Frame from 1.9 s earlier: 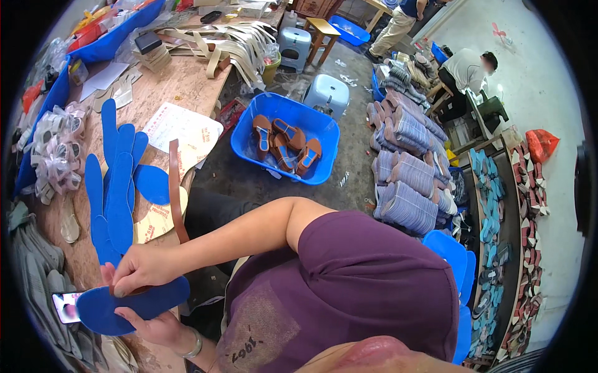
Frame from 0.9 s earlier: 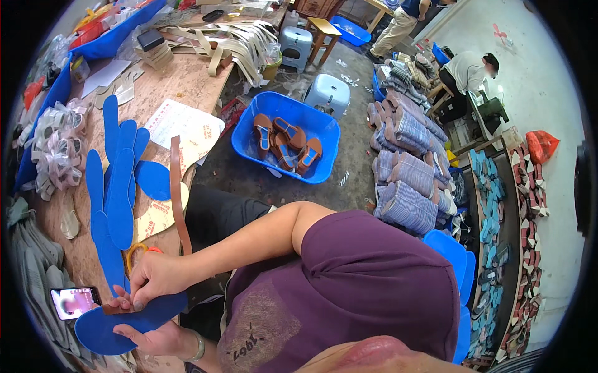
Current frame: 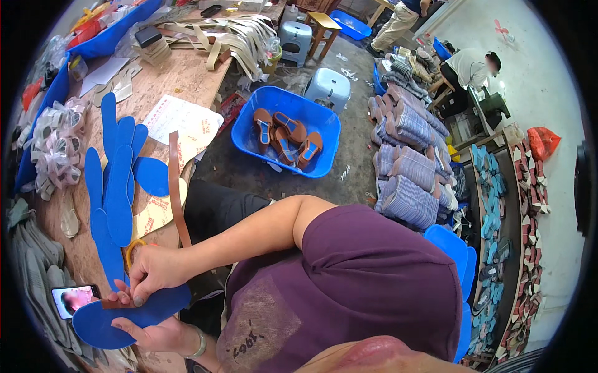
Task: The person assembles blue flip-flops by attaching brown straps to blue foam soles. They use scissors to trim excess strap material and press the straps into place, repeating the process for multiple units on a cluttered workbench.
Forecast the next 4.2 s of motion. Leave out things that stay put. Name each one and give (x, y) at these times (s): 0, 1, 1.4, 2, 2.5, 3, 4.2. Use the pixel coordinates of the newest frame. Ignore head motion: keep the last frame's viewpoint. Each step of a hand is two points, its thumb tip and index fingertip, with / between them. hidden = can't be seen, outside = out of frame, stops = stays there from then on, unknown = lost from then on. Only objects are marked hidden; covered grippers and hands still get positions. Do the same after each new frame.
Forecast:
blue foam insole: (126, 315) (138, 312) (129, 345) outside (133, 370) (99, 309) (63, 275)
brown edging strip: (178, 210) (178, 288) (144, 317) (145, 339) (143, 329) (103, 286) (101, 262)
left hand: (111, 320)/(107, 291) (126, 309)/(123, 293) (127, 335)/(113, 320) (128, 368)/(111, 350) (127, 359)/(118, 346) (128, 321)/(132, 306) (119, 272)/(114, 272)
right hand: (141, 304)/(139, 299) (121, 297)/(132, 296) (141, 306)/(130, 302) (151, 327)/(147, 323) (143, 316)/(139, 315) (112, 289)/(111, 286) (114, 261)/(117, 260)

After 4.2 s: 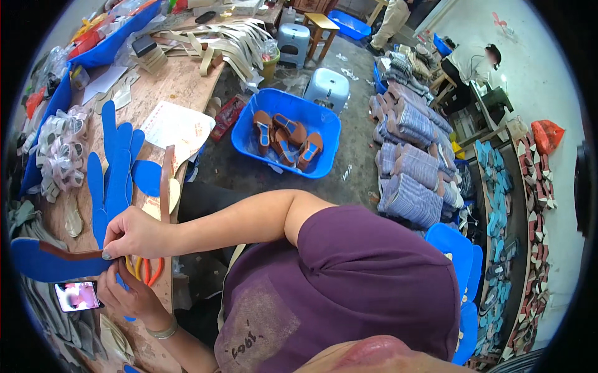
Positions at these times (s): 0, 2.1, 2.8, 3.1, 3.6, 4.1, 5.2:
blue foam insole: (64, 265) (174, 329) (144, 311) (143, 313) (156, 307) (149, 322) (144, 326)
brown edging strip: (98, 255) (136, 279) (115, 291) (121, 300) (135, 302) (138, 309) (140, 303)
left hand: (115, 265)/(111, 265) (153, 293)/(144, 275) (108, 310)/(108, 288) (109, 320)/(111, 299) (121, 308)/(112, 301) (117, 333)/(107, 324) (128, 313)/(130, 305)
right hand: (110, 254)/(113, 253) (121, 268)/(112, 262) (124, 276)/(119, 273) (137, 292)/(131, 288) (139, 295)/(134, 292) (145, 293)/(143, 290) (146, 289)/(143, 286)

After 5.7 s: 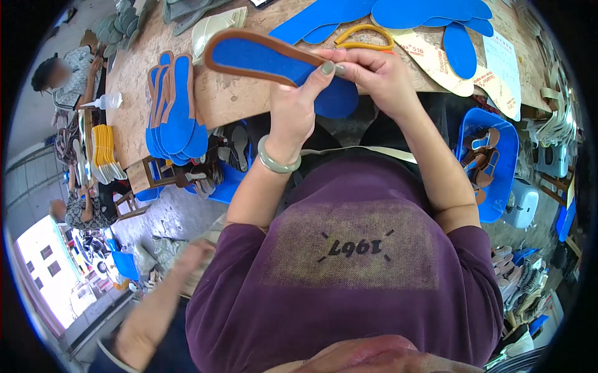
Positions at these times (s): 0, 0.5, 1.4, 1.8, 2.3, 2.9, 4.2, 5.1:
blue foam insole: (288, 69) (284, 55) (253, 81) (237, 108) (235, 119) (287, 178) (266, 100) hidden
brown edging strip: (304, 56) (297, 44) (244, 56) (247, 103) (251, 111) (291, 174) (257, 87) hidden
orange and yellow scissors: (348, 43) (348, 43) (360, 101) (412, 121) (355, 173) (352, 155) (344, 50) (344, 50)
long cream strip: (360, 147) (360, 147) (360, 147) (360, 147) (360, 147) (360, 147) (360, 147) (287, 165)
left hand: (329, 64)/(329, 51) (308, 57)/(312, 43) (247, 65)/(262, 58) (261, 146)/(265, 132) (271, 143)/(270, 129) (288, 130)/(270, 125) (274, 99)/(288, 91) (213, 99)/(188, 79)
right hand: (337, 63)/(331, 61) (362, 27)/(349, 20) (394, 114)/(369, 81) (443, 176)/(389, 97) (362, 217)/(343, 167) (345, 204)/(343, 142) (293, 105)/(292, 108) (298, 163)/(293, 153)

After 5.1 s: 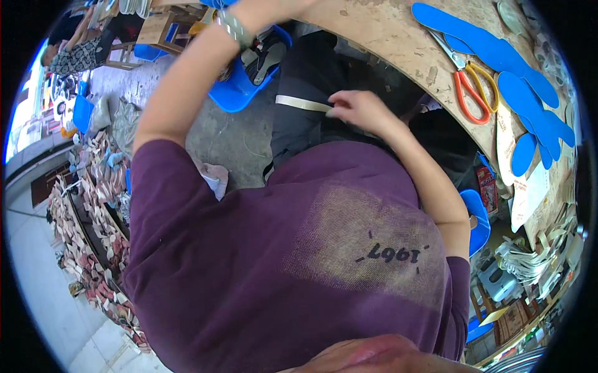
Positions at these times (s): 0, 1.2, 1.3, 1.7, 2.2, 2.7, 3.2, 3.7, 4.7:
long cream strip: (316, 106) (286, 112) (301, 115) (362, 120) (347, 116) (331, 115) (302, 107) (359, 112) (445, 199)
clear plastic backing film: hidden outside outside (413, 26) (378, 70) (341, 38) (381, 83) (455, 233) (448, 227)
left hand: outside (191, 6)/outside outside (379, 40)/(395, 10) (359, 40)/(368, 8) (330, 46)/(338, 47) (211, 32)/(226, 31) (268, 9)/(271, 12) (408, 157)/(405, 156)
right hand: (335, 112)/(336, 101) (322, 74)/(312, 68) (346, 47)/(332, 44) (412, 36)/(412, 28) (366, 35)/(357, 41) (352, 54)/(345, 47) (450, 139)/(440, 145) (501, 314)/(504, 312) (419, 170)/(425, 165)

